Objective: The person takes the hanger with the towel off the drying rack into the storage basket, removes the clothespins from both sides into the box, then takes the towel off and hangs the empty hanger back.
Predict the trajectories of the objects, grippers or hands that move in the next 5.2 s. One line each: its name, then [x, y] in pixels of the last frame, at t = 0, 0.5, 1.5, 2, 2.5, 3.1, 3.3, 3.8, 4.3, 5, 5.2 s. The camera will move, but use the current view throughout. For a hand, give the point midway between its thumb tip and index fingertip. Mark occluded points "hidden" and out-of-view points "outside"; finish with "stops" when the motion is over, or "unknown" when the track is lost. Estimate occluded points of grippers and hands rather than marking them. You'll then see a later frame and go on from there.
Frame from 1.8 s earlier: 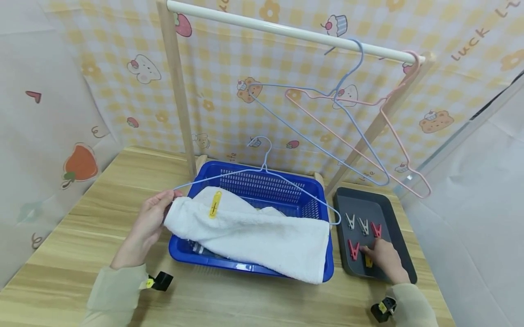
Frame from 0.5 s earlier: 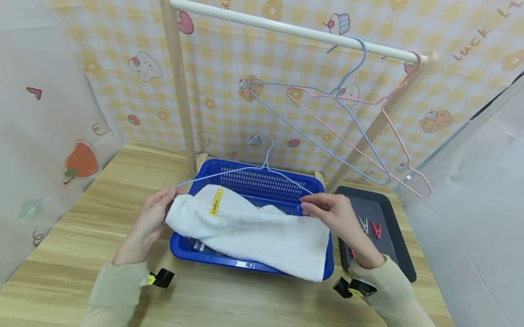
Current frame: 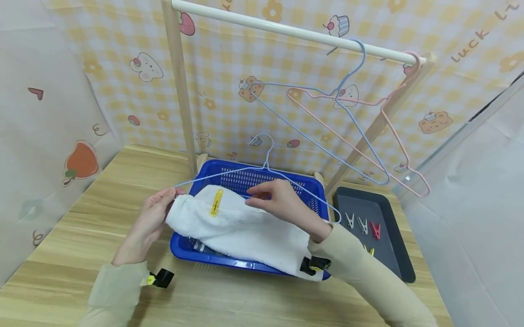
light blue wire hanger: [266, 168] [267, 168] [266, 167] [266, 167] [266, 168] [265, 167] [265, 167] [266, 166] [266, 165] [268, 156] [263, 155]
yellow clothespin: [216, 203] [216, 202] [254, 190] [300, 197] [333, 207] [382, 237] [386, 248] [383, 261] stops
left hand: [176, 191] [175, 191] [175, 191] [175, 190] [175, 190] [175, 190] [175, 190] [175, 189] [174, 187] [175, 182] [170, 179]
right hand: [243, 199] [214, 199] [252, 189] [299, 197] [333, 204] [380, 231] [386, 243] [383, 261] [358, 230] [315, 222] [314, 227]

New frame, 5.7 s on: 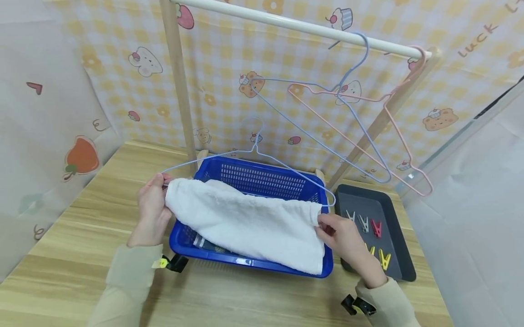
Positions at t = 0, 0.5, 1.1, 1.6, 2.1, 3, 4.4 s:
light blue wire hanger: [255, 152] [251, 151] [255, 167] [246, 159] [248, 154] [253, 170] [228, 140]
white towel: [249, 223] [250, 225] [249, 227] [247, 226] [249, 225] [251, 226] [249, 212]
left hand: [161, 174] [158, 172] [163, 176] [153, 178] [156, 174] [177, 193] [147, 169]
right hand: [316, 230] [319, 235] [319, 231] [320, 234] [324, 233] [325, 221] [319, 248]

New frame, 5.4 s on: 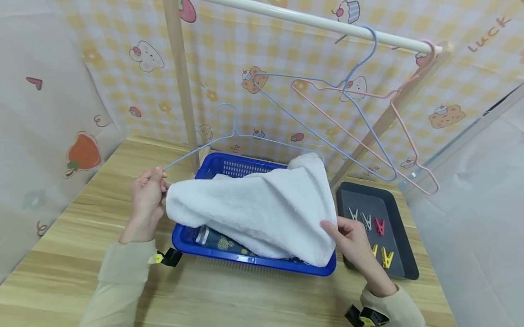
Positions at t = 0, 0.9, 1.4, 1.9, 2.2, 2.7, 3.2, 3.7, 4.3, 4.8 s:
light blue wire hanger: [235, 136] [240, 136] [242, 132] [255, 140] [235, 128] [259, 141] [243, 128] [251, 135] [251, 138] [265, 155]
white towel: [258, 210] [258, 212] [254, 212] [256, 217] [255, 209] [258, 218] [258, 203] [258, 215] [258, 222] [256, 223]
left hand: [159, 171] [162, 169] [163, 168] [170, 169] [160, 167] [172, 170] [163, 167] [168, 166] [167, 166] [174, 171]
right hand: [322, 228] [319, 227] [311, 235] [316, 212] [319, 234] [308, 210] [311, 228] [307, 214] [317, 211] [333, 191]

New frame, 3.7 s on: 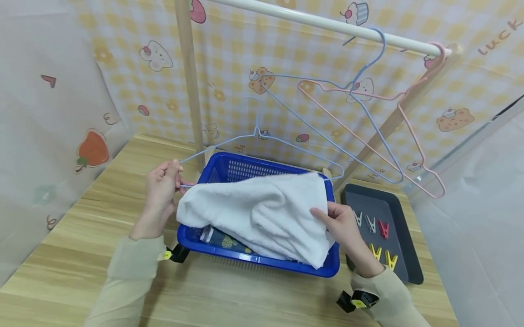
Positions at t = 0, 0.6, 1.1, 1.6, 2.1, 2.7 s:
light blue wire hanger: [257, 135] [257, 138] [271, 155] [278, 153] [342, 84] hidden
left hand: [175, 164] [174, 164] [181, 169] [188, 170] [185, 195] unknown
right hand: [311, 215] [322, 212] [338, 192] [351, 195] [400, 154] unknown

